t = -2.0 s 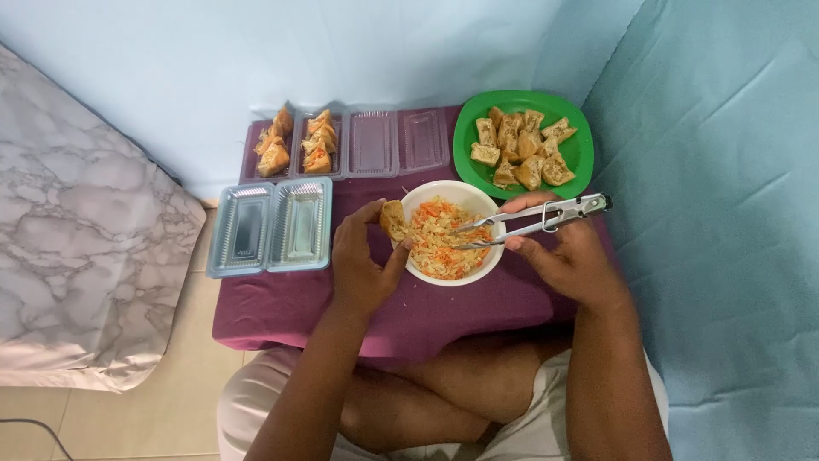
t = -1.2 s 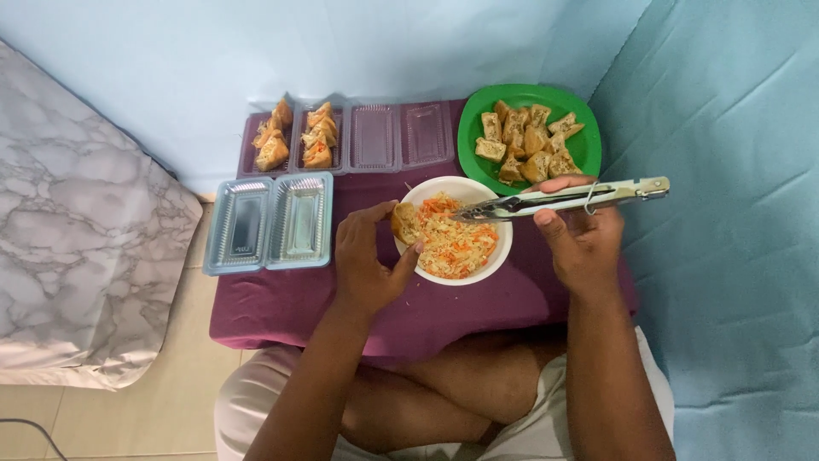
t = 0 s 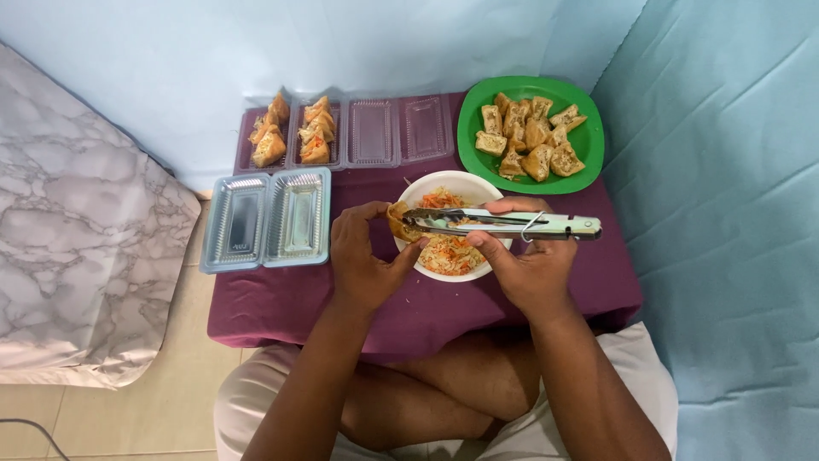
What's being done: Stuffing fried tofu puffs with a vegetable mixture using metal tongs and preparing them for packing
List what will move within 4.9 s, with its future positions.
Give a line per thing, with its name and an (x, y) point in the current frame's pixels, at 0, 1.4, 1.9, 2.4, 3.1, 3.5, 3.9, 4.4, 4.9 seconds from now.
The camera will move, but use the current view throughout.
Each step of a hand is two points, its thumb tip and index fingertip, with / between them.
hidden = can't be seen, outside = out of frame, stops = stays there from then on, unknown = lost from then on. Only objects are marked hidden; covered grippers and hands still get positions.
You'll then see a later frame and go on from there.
metal tongs: (502, 223) (546, 210) (555, 206) (506, 225) (547, 214) (552, 212) (534, 210) (551, 203) (521, 216)
right hand: (465, 230)/(491, 207) (511, 228)/(520, 206) (528, 209)/(551, 192) (472, 234)/(505, 212) (507, 224)/(541, 193) (505, 227)/(523, 199) (495, 221)/(509, 200) (532, 205)/(555, 192) (488, 225)/(524, 200)

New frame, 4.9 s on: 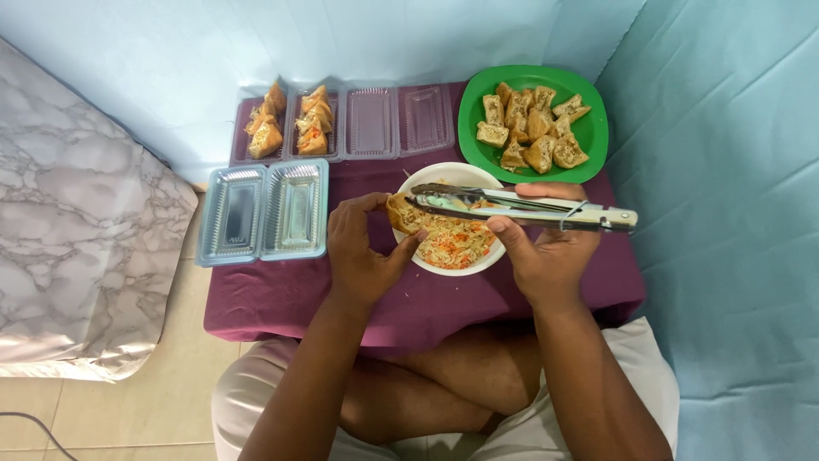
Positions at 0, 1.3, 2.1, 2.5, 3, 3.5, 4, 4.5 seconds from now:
metal tongs: (521, 209) (528, 212) (553, 198) (510, 208) (510, 212) (555, 195) (519, 206) (545, 195)
right hand: (487, 218)/(524, 192) (489, 231)/(503, 203) (517, 205)/(543, 183) (480, 223)/(507, 194) (474, 225)/(502, 199) (521, 204)/(551, 179) (480, 218)/(491, 196) (508, 204)/(529, 183)

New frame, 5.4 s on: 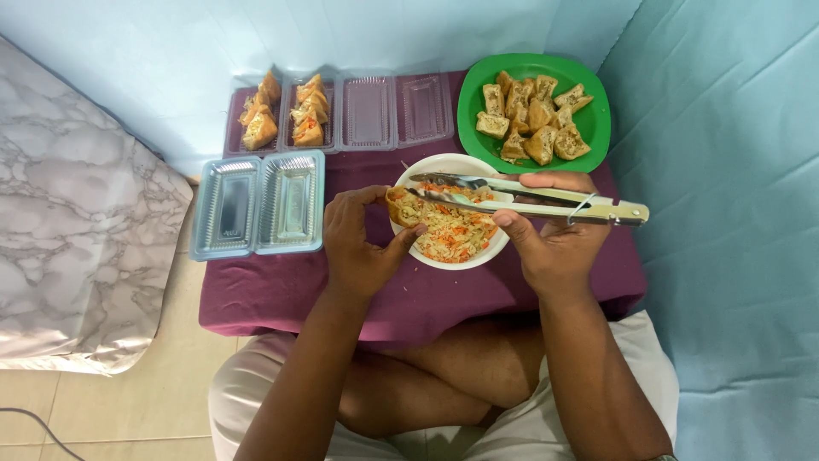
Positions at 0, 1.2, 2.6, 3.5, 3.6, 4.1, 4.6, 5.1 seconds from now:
metal tongs: (526, 200) (550, 207) (517, 202) (504, 229) (493, 240) (490, 247) (540, 212) (507, 218)
right hand: (498, 210)/(533, 184) (500, 223)/(523, 191) (484, 210)/(517, 186) (467, 235)/(491, 220) (458, 243)/(474, 232) (465, 243)/(474, 237) (493, 221)/(517, 198) (471, 233)/(481, 214)

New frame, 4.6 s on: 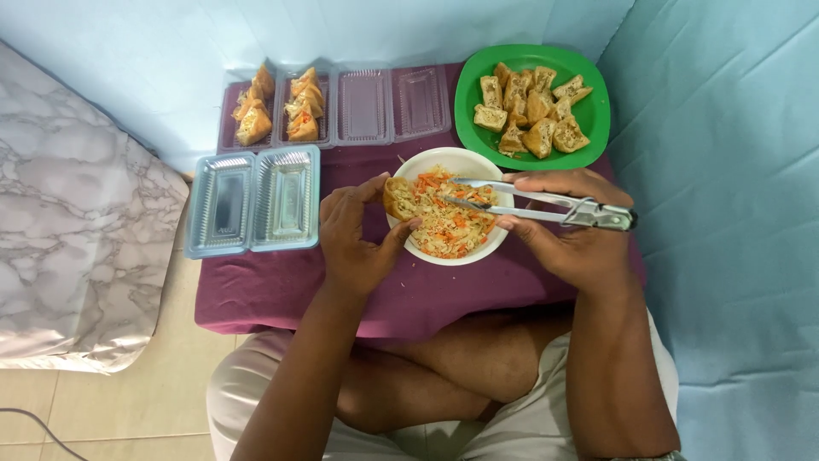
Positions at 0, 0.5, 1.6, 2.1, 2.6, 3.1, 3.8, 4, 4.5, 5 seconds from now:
metal tongs: (539, 206) (505, 213) (538, 194) (503, 231) (538, 208) (525, 200) (518, 209) (537, 200) (549, 211) (475, 253)
right hand: (491, 217)/(515, 192) (469, 229)/(478, 209) (496, 207)/(531, 176) (462, 230)/(485, 222) (493, 225)/(512, 200) (483, 214)/(498, 192) (478, 218)/(508, 198) (494, 206)/(525, 185) (500, 218)/(539, 190) (453, 248)/(464, 245)

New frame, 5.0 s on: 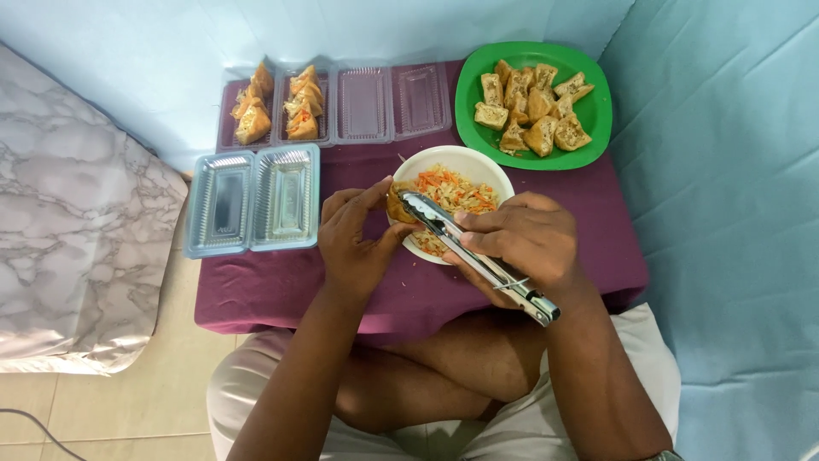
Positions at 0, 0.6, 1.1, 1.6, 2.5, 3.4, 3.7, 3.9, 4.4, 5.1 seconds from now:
metal tongs: (476, 254) (523, 224) (515, 215) (512, 211) (511, 209) (506, 244) (512, 240) (514, 237) (510, 242) (531, 264)
fried tofu puff: (402, 204) (403, 203) (404, 205) (404, 206) (404, 209) (398, 203) (397, 202) (393, 204) (392, 212) (369, 252)
left hand: (417, 223)/(388, 180) (421, 222)/(389, 179) (421, 222)/(391, 180) (420, 223)/(393, 183) (422, 225)/(398, 184) (412, 214)/(383, 178) (415, 214)/(383, 179) (412, 217)/(378, 183) (417, 224)/(372, 189) (390, 267)/(346, 232)
right hand: (453, 248)/(465, 245) (488, 223)/(521, 213) (481, 212)/(513, 208) (480, 209)/(508, 204) (479, 209)/(505, 204) (471, 245)/(488, 231) (475, 245)/(494, 232) (476, 242)/(496, 226) (472, 251)/(495, 227) (484, 292)/(514, 249)

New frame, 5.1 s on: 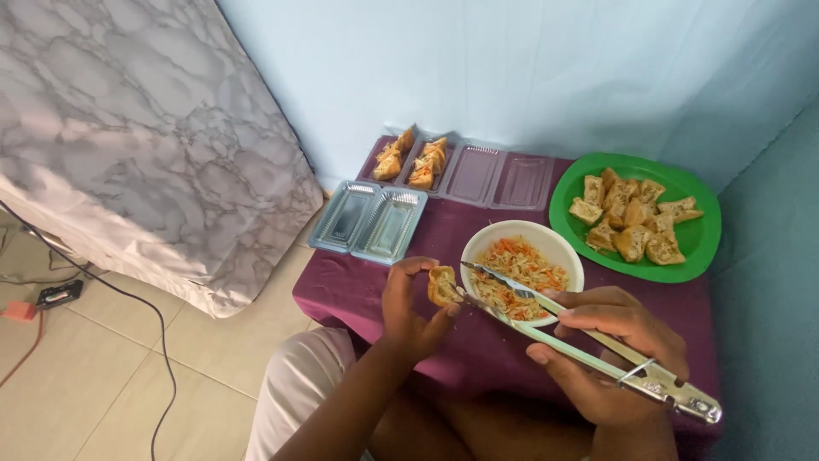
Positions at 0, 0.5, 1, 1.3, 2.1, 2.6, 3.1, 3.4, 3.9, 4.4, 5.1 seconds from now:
metal tongs: (580, 341) (609, 341) (638, 322) (649, 318) (658, 299) (646, 284) (587, 276) (623, 278) (609, 287) (577, 284) (652, 281)
fried tofu puff: (443, 286) (438, 289) (478, 259) (488, 259) (488, 247) (484, 245) (484, 245) (481, 245) (483, 244) (485, 247) (493, 256)
left hand: (455, 304)/(431, 264) (451, 307)/(426, 269) (487, 275)/(468, 237) (498, 276)/(478, 239) (500, 267)/(482, 226) (493, 267)/(476, 225) (495, 268)/(478, 225) (491, 265)/(474, 225) (492, 266)/(475, 226) (494, 267)/(477, 227) (502, 278)/(485, 238)
right hand: (530, 352)/(568, 321) (561, 350)/(612, 316) (583, 331)/(646, 295) (595, 328)/(654, 295) (612, 299)/(676, 269) (602, 289)/(662, 243) (552, 283)/(569, 266) (585, 283)/(620, 261) (563, 296)/(590, 266) (549, 292)/(562, 273) (633, 274)/(669, 271)

